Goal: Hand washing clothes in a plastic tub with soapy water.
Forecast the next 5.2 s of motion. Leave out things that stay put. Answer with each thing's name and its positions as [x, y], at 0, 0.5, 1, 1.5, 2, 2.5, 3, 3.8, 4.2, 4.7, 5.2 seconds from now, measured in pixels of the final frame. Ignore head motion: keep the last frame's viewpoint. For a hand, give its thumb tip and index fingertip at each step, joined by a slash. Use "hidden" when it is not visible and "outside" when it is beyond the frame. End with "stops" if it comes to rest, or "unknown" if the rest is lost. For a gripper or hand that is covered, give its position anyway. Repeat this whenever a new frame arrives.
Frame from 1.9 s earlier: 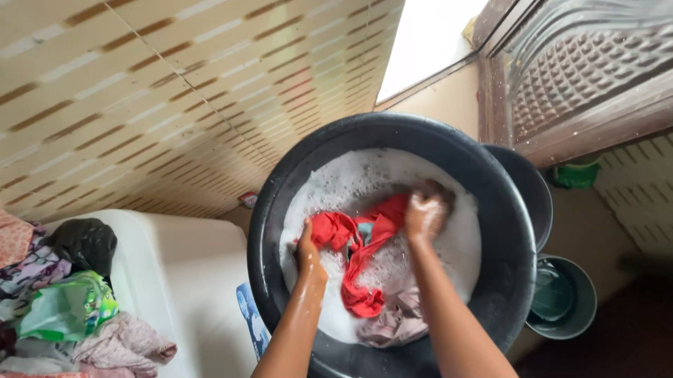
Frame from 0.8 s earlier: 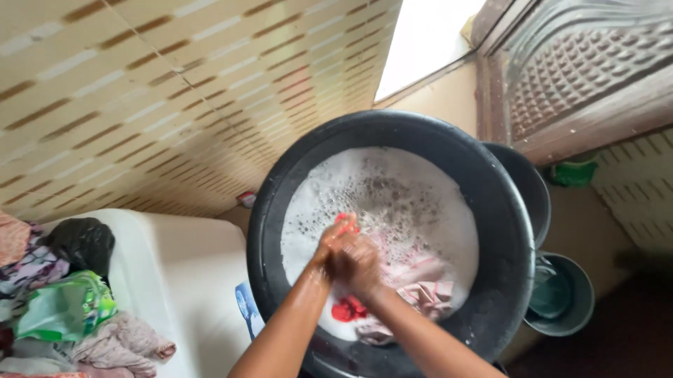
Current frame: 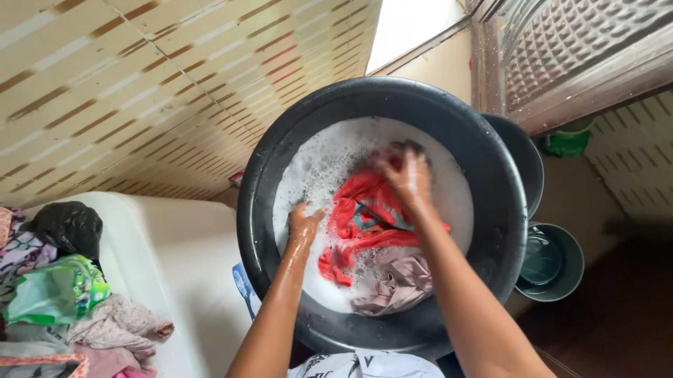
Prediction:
red garment with teal print: [368, 215] [372, 227] [372, 235] [392, 241] [367, 239] [376, 242] [372, 235] [375, 239] [365, 205] [376, 239] [377, 235]
left hand: [328, 209]/[317, 202] [336, 217]/[334, 209] [324, 208]/[343, 211] [354, 220]/[355, 228] [330, 227]/[332, 223] [338, 254]/[335, 238] [323, 232]/[326, 229] [332, 237]/[312, 227] [317, 184]/[313, 181] [344, 191]/[347, 195] [351, 197]/[362, 200]
right hand: [377, 168]/[402, 149] [384, 189]/[383, 194] [403, 205]/[379, 216] [341, 234]/[346, 243] [388, 210]/[408, 223] [390, 240]/[387, 220] [415, 237]/[418, 233] [412, 220]/[417, 217] [399, 159]/[396, 176] [379, 185]/[378, 183] [360, 191]/[371, 206]

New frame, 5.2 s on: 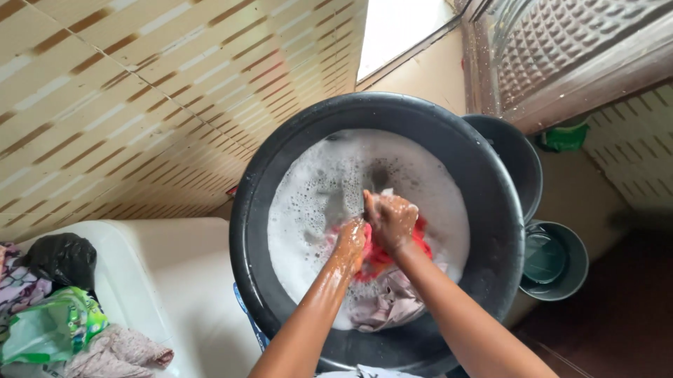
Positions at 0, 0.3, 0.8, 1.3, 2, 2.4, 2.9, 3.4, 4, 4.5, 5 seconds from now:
red garment with teal print: [381, 247] [403, 242] [394, 238] [367, 240] [395, 234] [402, 238] [382, 241] [399, 228] [394, 229] [394, 241] [394, 236]
left hand: [353, 208]/[364, 211] [353, 211]/[368, 215] [356, 219]/[366, 221] [333, 199]/[351, 206] [371, 210]/[379, 220] [362, 233]/[374, 243] [364, 236]/[375, 238] [338, 252]/[341, 259] [357, 222]/[369, 225] [363, 271]/[360, 260] [318, 217]/[335, 218]
right hand: [362, 202]/[374, 218] [336, 248]/[343, 243] [348, 217]/[359, 226] [363, 218]/[362, 208] [359, 251]/[356, 244] [340, 267]/[351, 264] [395, 206]/[391, 221] [353, 245]/[363, 250] [326, 255]/[338, 262] [444, 215]/[432, 217] [463, 218]/[449, 210]

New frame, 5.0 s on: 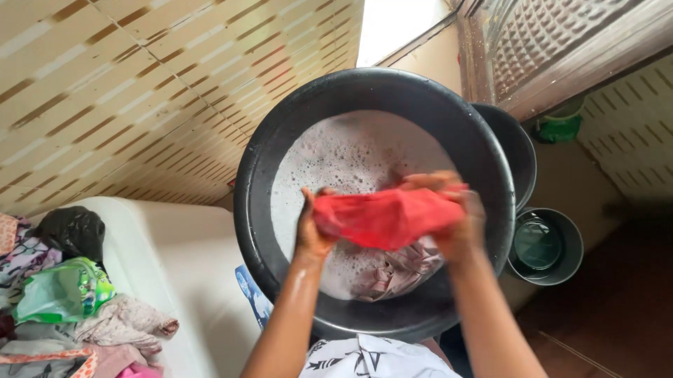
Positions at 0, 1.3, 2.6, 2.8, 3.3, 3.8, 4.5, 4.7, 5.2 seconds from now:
red garment with teal print: [385, 216] [378, 227] [364, 220] [367, 223] [410, 210] [378, 218] [384, 207] [377, 216] [356, 207]
left hand: [312, 199]/[329, 201] [334, 183]/[329, 189] [342, 186]/[360, 199] [353, 195]/[362, 193] [379, 243]/[377, 229] [325, 205]/[331, 201] [346, 214]/[358, 210] [345, 215]/[360, 215] [352, 219]/[344, 224]
right hand: [450, 196]/[437, 189] [348, 199]/[358, 185] [366, 192]/[369, 186] [363, 211]/[364, 191] [435, 153]/[427, 159] [427, 239]/[428, 222] [346, 212]/[356, 223] [333, 239]/[342, 244] [378, 145]/[381, 140]

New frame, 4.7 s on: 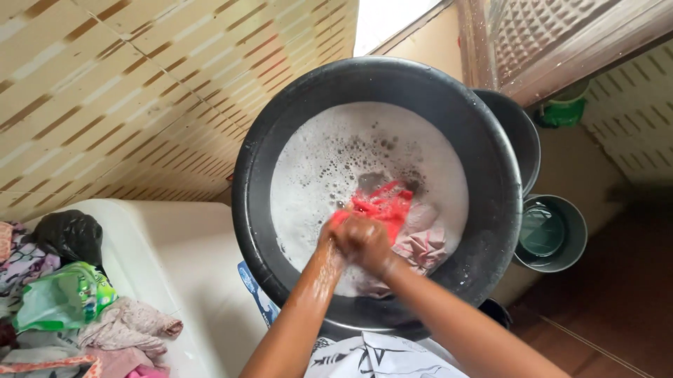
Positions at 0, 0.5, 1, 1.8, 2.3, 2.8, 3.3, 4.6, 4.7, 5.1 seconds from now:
red garment with teal print: [379, 210] [357, 202] [362, 213] [338, 205] [353, 211] [354, 211] [352, 203] [355, 204] [353, 205] [347, 183]
left hand: [345, 211]/[360, 210] [352, 215]/[345, 220] [344, 205]/[354, 187] [339, 199]/[351, 194] [333, 194]/[348, 188] [318, 208]/[328, 201] [346, 208]/[359, 204] [354, 202]/[359, 208] [351, 198]/[359, 202] [334, 198]/[340, 201]
right hand: [334, 236]/[344, 241] [376, 137]/[379, 133] [407, 200]/[390, 209] [322, 228]/[340, 226] [357, 202]/[368, 215] [393, 190]/[381, 188] [339, 209]/[349, 216] [347, 198]/[359, 206] [345, 213]/[357, 227] [388, 157]/[381, 176]

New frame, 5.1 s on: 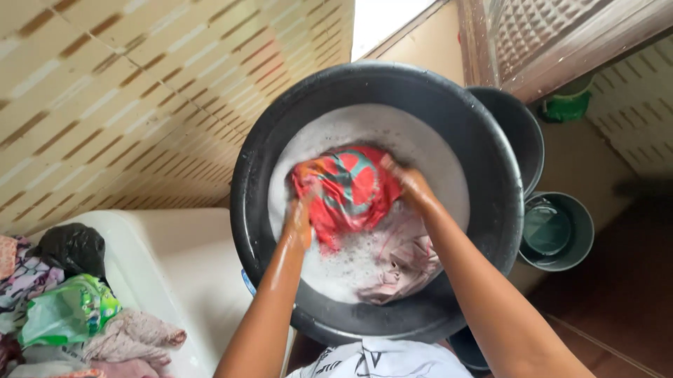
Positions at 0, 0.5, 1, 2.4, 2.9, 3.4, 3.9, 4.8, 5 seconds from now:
red garment with teal print: [347, 191] [347, 194] [340, 206] [351, 209] [379, 177] [355, 206] [348, 191] [360, 188] [362, 214]
left hand: [334, 207]/[341, 209] [315, 183]/[336, 178] [318, 187]/[339, 185] [336, 202]/[350, 200] [327, 176]/[339, 175] [324, 203]/[332, 202] [313, 194]/[329, 189] [326, 185]/[330, 180] [322, 216]/[327, 212]
right hand: [387, 164]/[381, 183] [354, 195]/[359, 201] [341, 224]/[338, 219] [341, 225]/[345, 225] [415, 198]/[425, 207] [374, 177]/[387, 191] [347, 193]/[355, 207] [396, 174]/[403, 180] [402, 202]/[417, 203]

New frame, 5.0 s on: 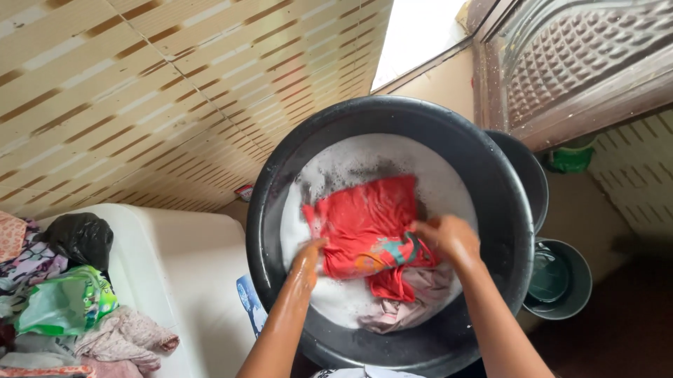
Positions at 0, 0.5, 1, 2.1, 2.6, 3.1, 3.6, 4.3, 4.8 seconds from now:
red garment with teal print: [368, 231] [399, 252] [383, 249] [371, 252] [383, 288] [386, 236] [398, 265] [370, 226] [360, 243]
left hand: [328, 227]/[332, 224] [334, 196]/[345, 196] [346, 202]/[358, 203] [360, 204]/[348, 180] [352, 207]/[349, 196] [378, 232]/[382, 232] [391, 231]/[398, 229] [350, 209]/[342, 197] [344, 188]/[343, 186]
right hand: [411, 224]/[425, 226] [353, 236]/[359, 217] [331, 250]/[339, 241] [366, 209]/[387, 190] [371, 219]/[378, 207] [391, 204]/[382, 201] [389, 216]/[386, 217] [387, 187]/[377, 195] [370, 200]/[380, 185]

